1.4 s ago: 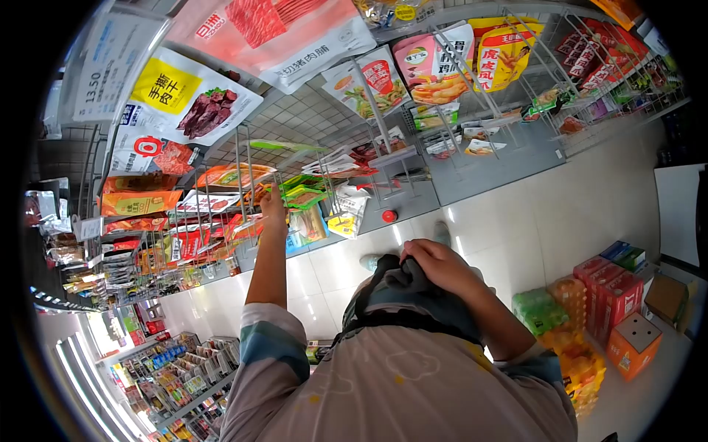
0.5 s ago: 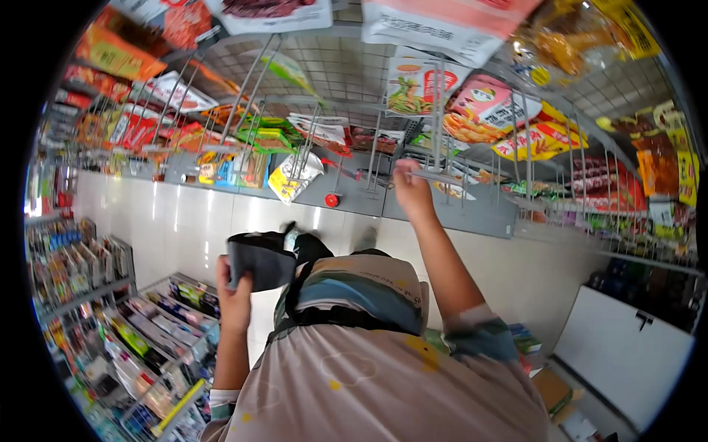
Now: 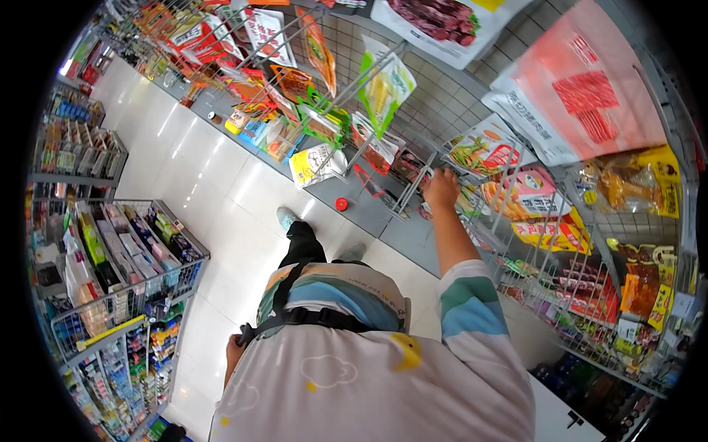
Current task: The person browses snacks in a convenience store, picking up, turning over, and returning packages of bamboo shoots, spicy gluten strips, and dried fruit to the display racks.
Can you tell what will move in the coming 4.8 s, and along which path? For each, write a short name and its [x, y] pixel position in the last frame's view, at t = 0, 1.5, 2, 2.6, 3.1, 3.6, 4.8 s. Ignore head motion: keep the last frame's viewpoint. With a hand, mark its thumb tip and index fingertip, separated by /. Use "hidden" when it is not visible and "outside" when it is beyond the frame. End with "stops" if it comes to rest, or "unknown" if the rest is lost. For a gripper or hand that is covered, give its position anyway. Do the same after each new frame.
dark gray cloth: [244, 334] [239, 298] [231, 295] [224, 273] [208, 230] [181, 216] [138, 223]
two-flavor spicy gluten strip packet: [410, 169] [398, 211] [395, 210] [399, 238] [366, 276] [251, 219] [199, 209]
left hand: [245, 342]/[242, 337] [229, 300]/[235, 297] [226, 299]/[231, 297] [220, 262]/[221, 271] [227, 210]/[216, 213] [206, 230]/[226, 217] [166, 208]/[184, 211]
right hand: [429, 181]/[438, 171] [412, 227]/[413, 222] [408, 226]/[410, 221] [408, 256]/[411, 251] [370, 293]/[376, 289] [274, 243]/[277, 233] [187, 224]/[208, 215]

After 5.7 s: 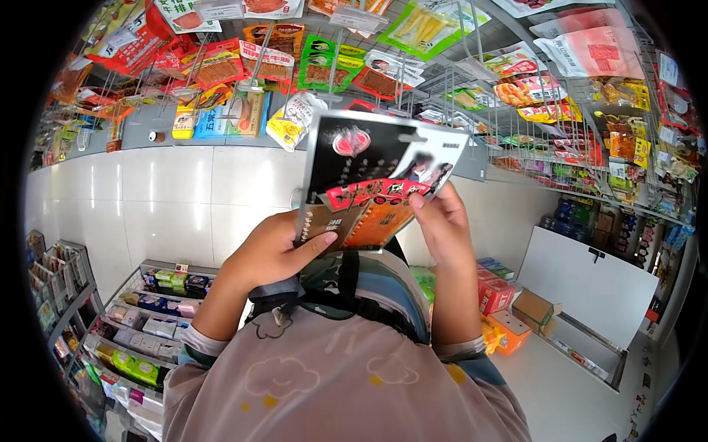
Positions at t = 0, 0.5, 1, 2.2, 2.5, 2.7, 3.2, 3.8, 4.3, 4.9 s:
dark gray cloth: [274, 296] [282, 328] [279, 328] [361, 281] [368, 276] [372, 271] [434, 250] [477, 234] [484, 251] [478, 270]
two-flavor spicy gluten strip packet: [374, 186] [443, 241] [437, 238] [450, 209] [445, 206] [442, 204] [481, 172] [467, 137] [452, 137] [472, 139]
left hand: [330, 238]/[333, 225] [384, 300]/[400, 271] [378, 285]/[393, 266] [411, 216]/[413, 210] [416, 213]/[415, 204] [416, 206]/[414, 199] [436, 180]/[436, 173] [464, 182]/[461, 178] [464, 204]/[460, 200] [461, 223]/[458, 219]
right hand: [410, 201]/[412, 166] [485, 194]/[479, 205] [483, 189]/[481, 203] [490, 214]/[483, 203] [477, 216]/[475, 205] [473, 214]/[474, 207] [494, 182]/[491, 180] [480, 142]/[479, 141] [467, 136]/[466, 134] [471, 133]/[471, 134]

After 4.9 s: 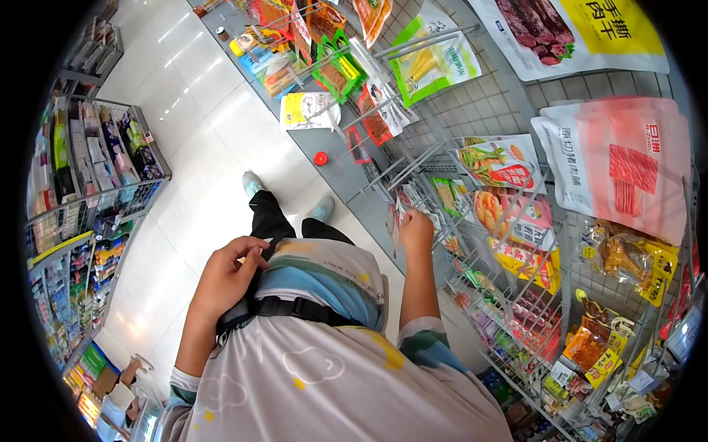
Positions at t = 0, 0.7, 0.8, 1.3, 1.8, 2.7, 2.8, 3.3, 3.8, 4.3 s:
dark gray cloth: [234, 313] [230, 321] [230, 321] [223, 314] [187, 282] [62, 223] [59, 212] hidden hidden hidden
two-flavor spicy gluten strip packet: [399, 219] [388, 193] [388, 191] [386, 182] [366, 166] hidden hidden hidden hidden hidden
left hand: [258, 251]/[266, 249] [248, 260]/[256, 256] [248, 259]/[255, 255] [243, 251]/[252, 249] [204, 217]/[216, 214] unknown
right hand: [405, 214]/[407, 217] [408, 199]/[411, 198] [409, 199]/[412, 198] [408, 194]/[410, 195] [388, 224]/[396, 225] [71, 204]/[72, 202] [68, 192]/[68, 191] unknown

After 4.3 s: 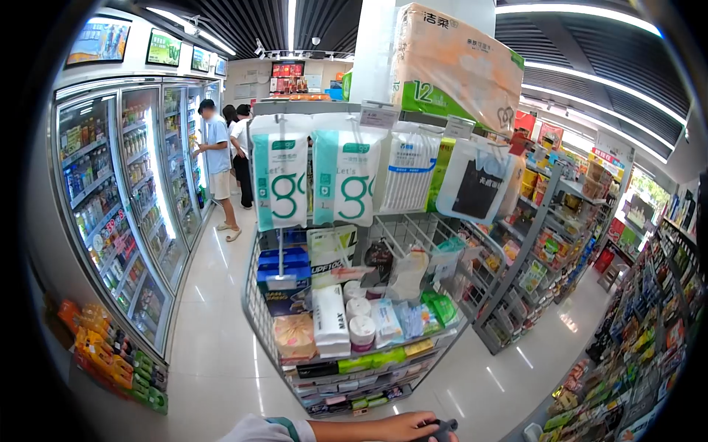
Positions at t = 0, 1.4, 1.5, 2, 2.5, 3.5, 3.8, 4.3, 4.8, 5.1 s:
dark gray cloth: [440, 431] [567, 357] [574, 355] [595, 311] [603, 304] [631, 307] [633, 299] [631, 288] stops
left hand: [435, 431]/[432, 426] [570, 340]/[563, 341] [577, 344]/[572, 345] [597, 302]/[592, 304] [601, 288]/[598, 295] [632, 303]/[633, 304] [630, 298]/[633, 298] [630, 287]/[634, 287] stops
right hand: [432, 441]/[437, 432] [576, 364]/[573, 365] [578, 361]/[576, 363] [604, 313]/[601, 317] [612, 311]/[609, 313] [630, 309]/[626, 311] [646, 306]/[646, 309] [668, 310]/[669, 314] stops

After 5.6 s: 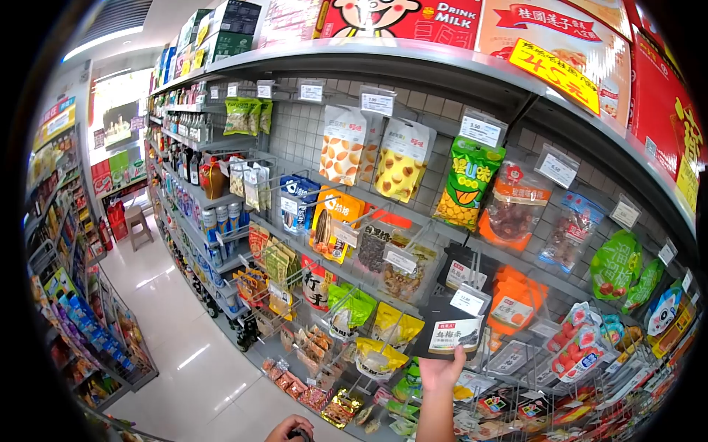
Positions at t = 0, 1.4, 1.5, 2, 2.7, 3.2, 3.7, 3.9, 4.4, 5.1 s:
dark gray cloth: [299, 435] outside outside outside outside [237, 382] [279, 383] [285, 395] [286, 423] [264, 381]
black dried plum pouch with white label: [451, 328] [319, 439] [320, 439] [336, 432] [302, 400] [222, 334] [238, 334] [260, 358] [282, 386] [269, 389]
left hand: [303, 438]/[309, 424] outside outside outside/[340, 437] [304, 411]/[307, 403] [225, 345]/[235, 343] [235, 345]/[245, 347] [253, 364]/[267, 366] [273, 385]/[286, 399] [264, 367]/[291, 394]
right hand: [462, 345]/[452, 325] outside/[336, 437] outside/[337, 437] [363, 440]/[350, 433] [332, 439]/[317, 420] [238, 393]/[242, 370] [288, 383]/[289, 371] [305, 384]/[296, 385] [288, 412]/[290, 411] [261, 387]/[273, 374]

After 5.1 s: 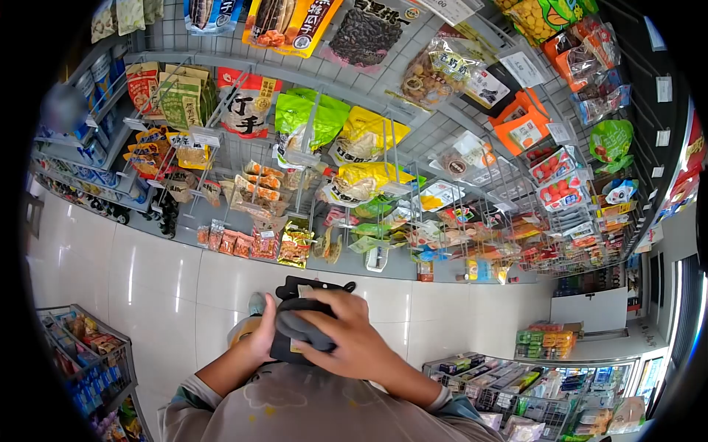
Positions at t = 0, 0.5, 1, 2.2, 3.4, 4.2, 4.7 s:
dark gray cloth: [305, 326] [316, 298] [324, 301] [328, 360] [254, 305] [354, 374] [367, 363]
black dried plum pouch with white label: [304, 322] [310, 335] [316, 339] [294, 330] [266, 343] [302, 322] [354, 290]
left hand: [265, 289]/[318, 298] [282, 301]/[322, 315] [302, 327]/[317, 327] [276, 307]/[306, 316] [239, 314]/[283, 323] [293, 323]/[305, 316] [331, 280]/[341, 281]
right hand: [308, 339]/[310, 304] [314, 306]/[321, 282] [322, 297]/[327, 292] [331, 375]/[330, 360] [263, 323]/[251, 291] [362, 363]/[347, 352] [376, 332]/[362, 313]

